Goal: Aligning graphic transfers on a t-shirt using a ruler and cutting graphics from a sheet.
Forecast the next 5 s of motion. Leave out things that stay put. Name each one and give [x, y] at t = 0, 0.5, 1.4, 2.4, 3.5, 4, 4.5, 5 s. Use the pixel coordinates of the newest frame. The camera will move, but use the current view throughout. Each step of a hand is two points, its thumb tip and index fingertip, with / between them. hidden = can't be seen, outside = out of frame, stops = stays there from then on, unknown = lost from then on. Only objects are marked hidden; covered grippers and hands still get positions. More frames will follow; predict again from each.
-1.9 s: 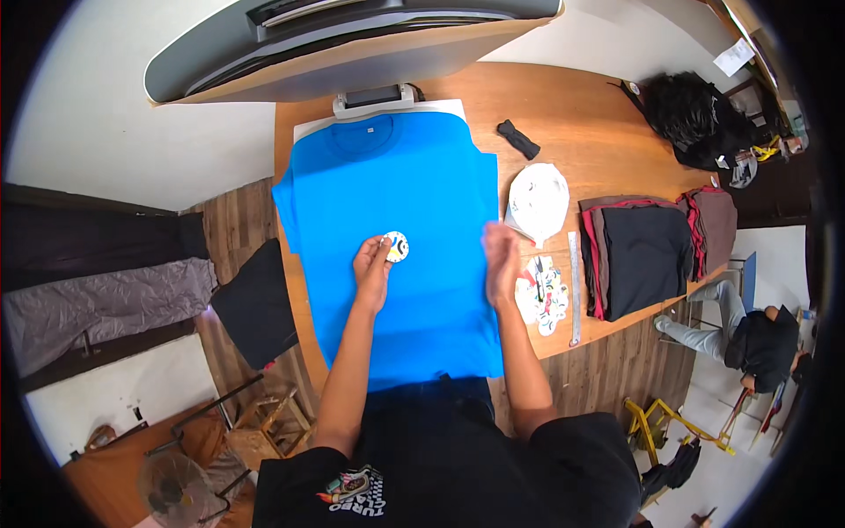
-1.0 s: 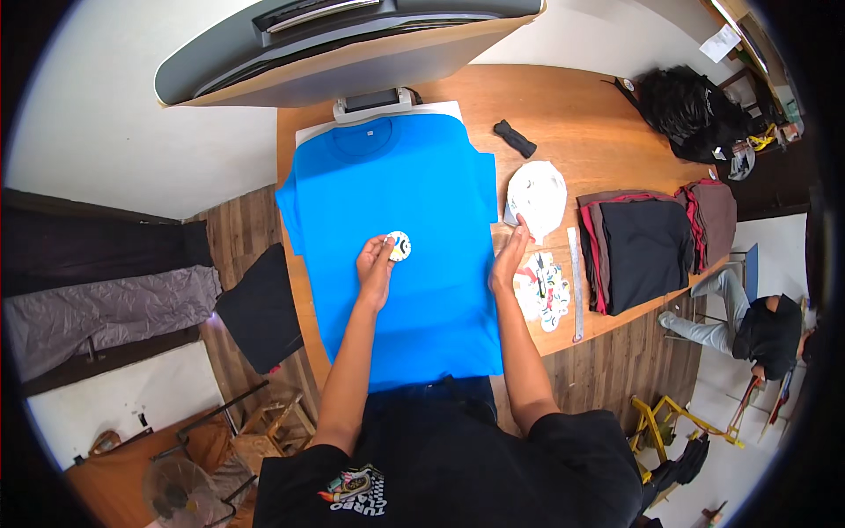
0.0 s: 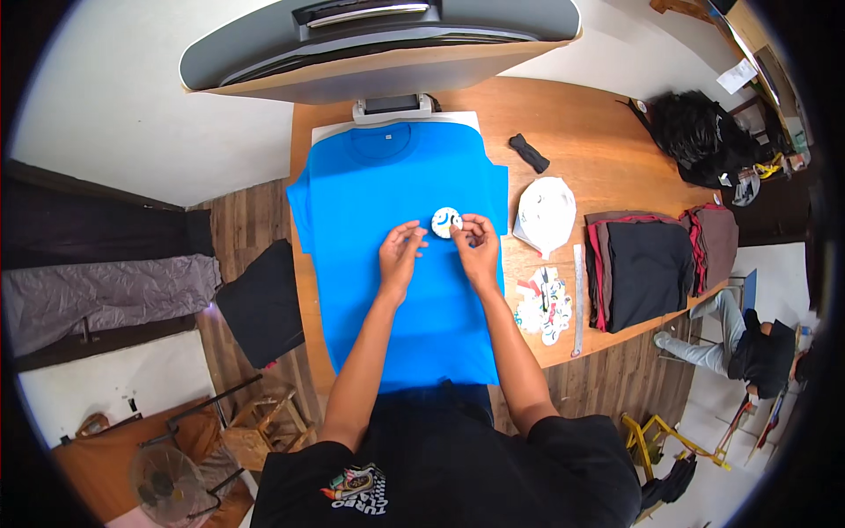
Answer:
round white logo transfer: [446, 222] [460, 186] [449, 182] [451, 180] [451, 178] [448, 178] [451, 176] [452, 188]
left hand: [416, 227]/[412, 221] [389, 257]/[383, 251] unknown
right hand: [446, 223]/[456, 214] [461, 203]/[469, 188] [445, 211]/[448, 192] stops

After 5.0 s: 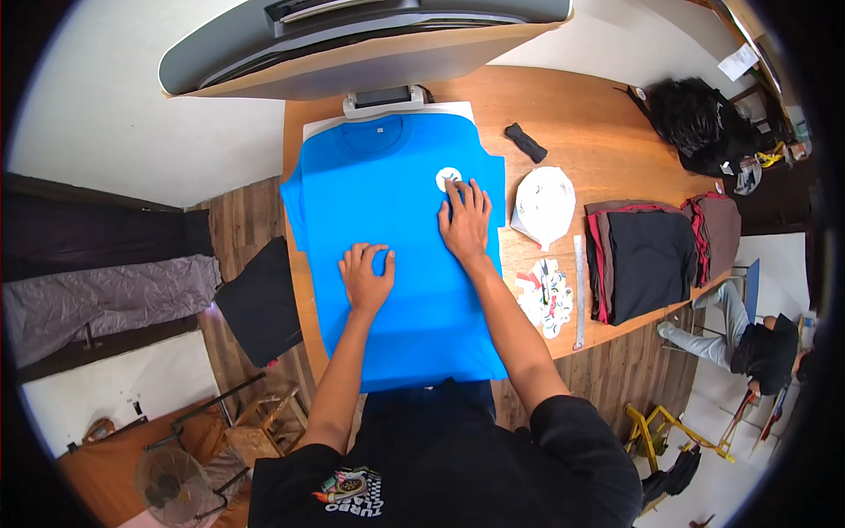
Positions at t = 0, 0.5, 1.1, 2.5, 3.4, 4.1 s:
round white logo transfer: [449, 180] [460, 233] [552, 318] [549, 305] [541, 296] [542, 251]
round white logo transfer: hidden hidden [540, 325] [542, 326] [479, 320] [458, 322]
left hand: [386, 251]/[379, 246] [378, 244]/[372, 239] [406, 298]/[388, 275] unknown
right hand: [441, 202]/[443, 178] [457, 241]/[463, 237] [558, 314]/[555, 314] [535, 328]/[546, 321] [530, 293]/[535, 284] [539, 252]/[544, 244]

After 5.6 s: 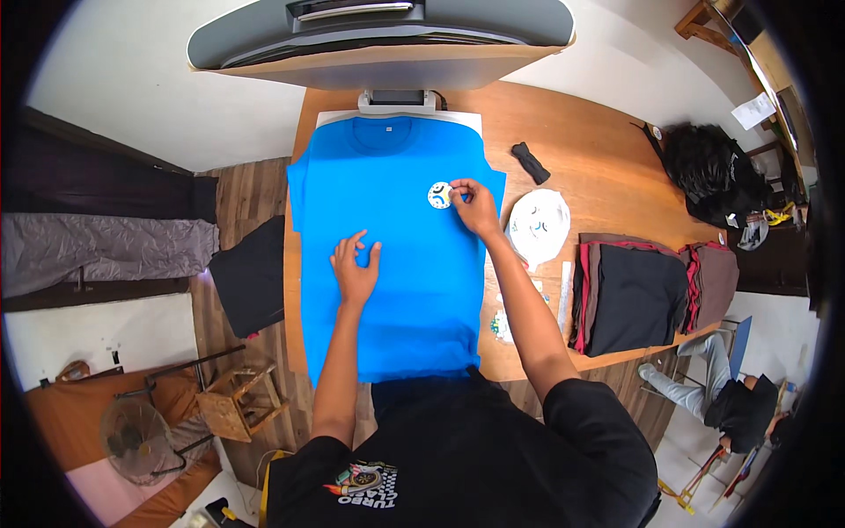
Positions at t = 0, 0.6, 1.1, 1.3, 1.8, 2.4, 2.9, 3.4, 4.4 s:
round white logo transfer: [440, 195] [442, 191] [444, 194] [446, 195] [445, 190] [450, 182] [445, 178] stops
left hand: [374, 242]/[364, 228] [380, 243]/[368, 233] [380, 240]/[369, 231] [382, 241]/[371, 232] [385, 242]/[374, 232] [384, 242]/[374, 232] [382, 244]/[372, 234] [383, 244]/[373, 233] [309, 514]/[322, 510]
right hand: [445, 190]/[447, 183] [450, 188]/[455, 184] [446, 216]/[450, 197] [447, 224]/[450, 201] [442, 214]/[449, 194] [439, 215]/[444, 192] stops

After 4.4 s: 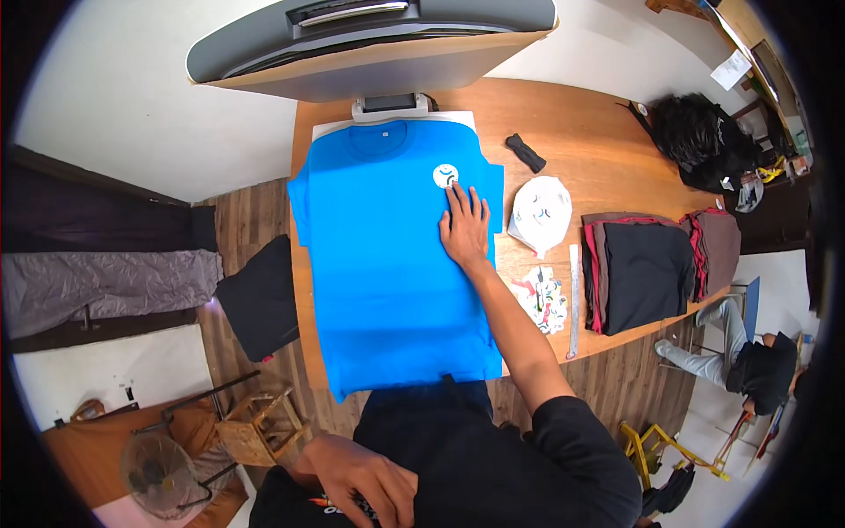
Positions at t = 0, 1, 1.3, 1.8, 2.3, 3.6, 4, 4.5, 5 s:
round white logo transfer: [445, 176] [445, 176] [444, 177] [446, 177] [446, 178] [443, 227] stops
left hand: [351, 525]/[364, 519] [359, 515]/[374, 508] [362, 509]/[379, 501] [439, 205]/[437, 178] [442, 209]/[438, 179] [447, 214]/[449, 210] stops
right hand: [442, 212]/[445, 184] [441, 212]/[444, 186] [441, 213]/[444, 186] [445, 206]/[454, 182] [444, 184]/[454, 170] [461, 209]/[454, 212] [465, 210]/[456, 213] [459, 212]/[457, 214] [477, 219]/[473, 221]

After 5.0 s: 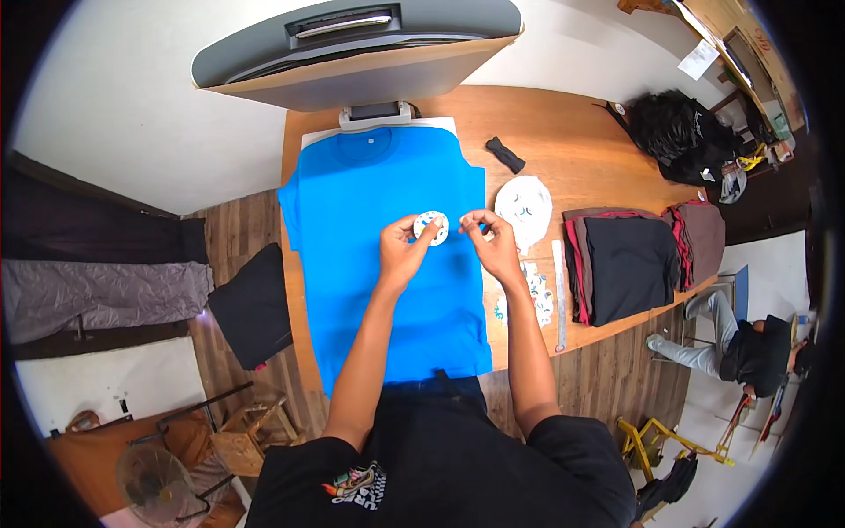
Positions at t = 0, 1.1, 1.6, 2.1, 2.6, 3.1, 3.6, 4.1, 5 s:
round white logo transfer: [430, 228] [426, 221] [428, 186] [426, 186] [428, 181] [427, 181] [426, 181] [427, 186] hidden
left hand: [434, 216]/[435, 213] [427, 207]/[431, 210] [377, 226]/[362, 212] [358, 240]/[348, 236] stops
right hand: [460, 215]/[456, 219] [447, 218]/[442, 227] [430, 186]/[435, 190] [419, 207]/[421, 189] [418, 206]/[422, 185] [418, 206]/[421, 185] [421, 202]/[428, 178] [394, 150]/[401, 136] unknown

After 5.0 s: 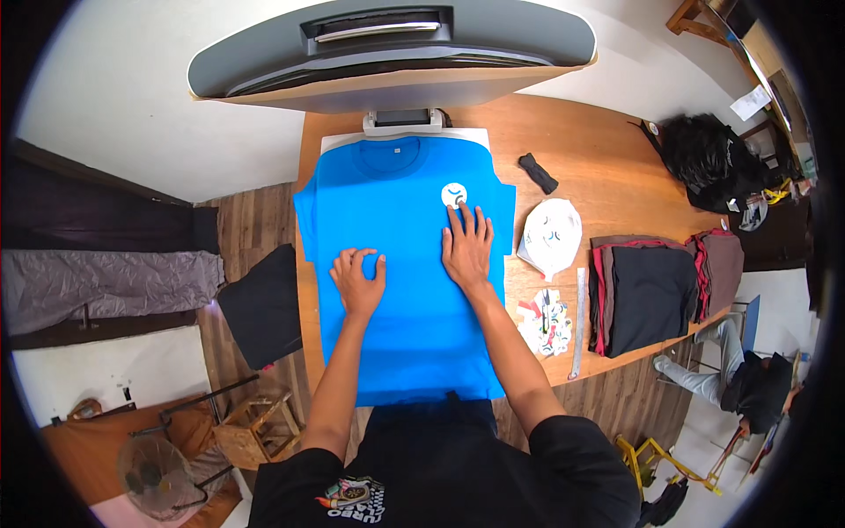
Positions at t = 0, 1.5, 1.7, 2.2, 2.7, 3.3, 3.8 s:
left hand: [376, 255]/[367, 250] [376, 255]/[366, 249] [375, 255]/[366, 249] [375, 254]/[366, 249] [371, 257]/[360, 241] [376, 274]/[368, 250] [378, 275]/[368, 252]

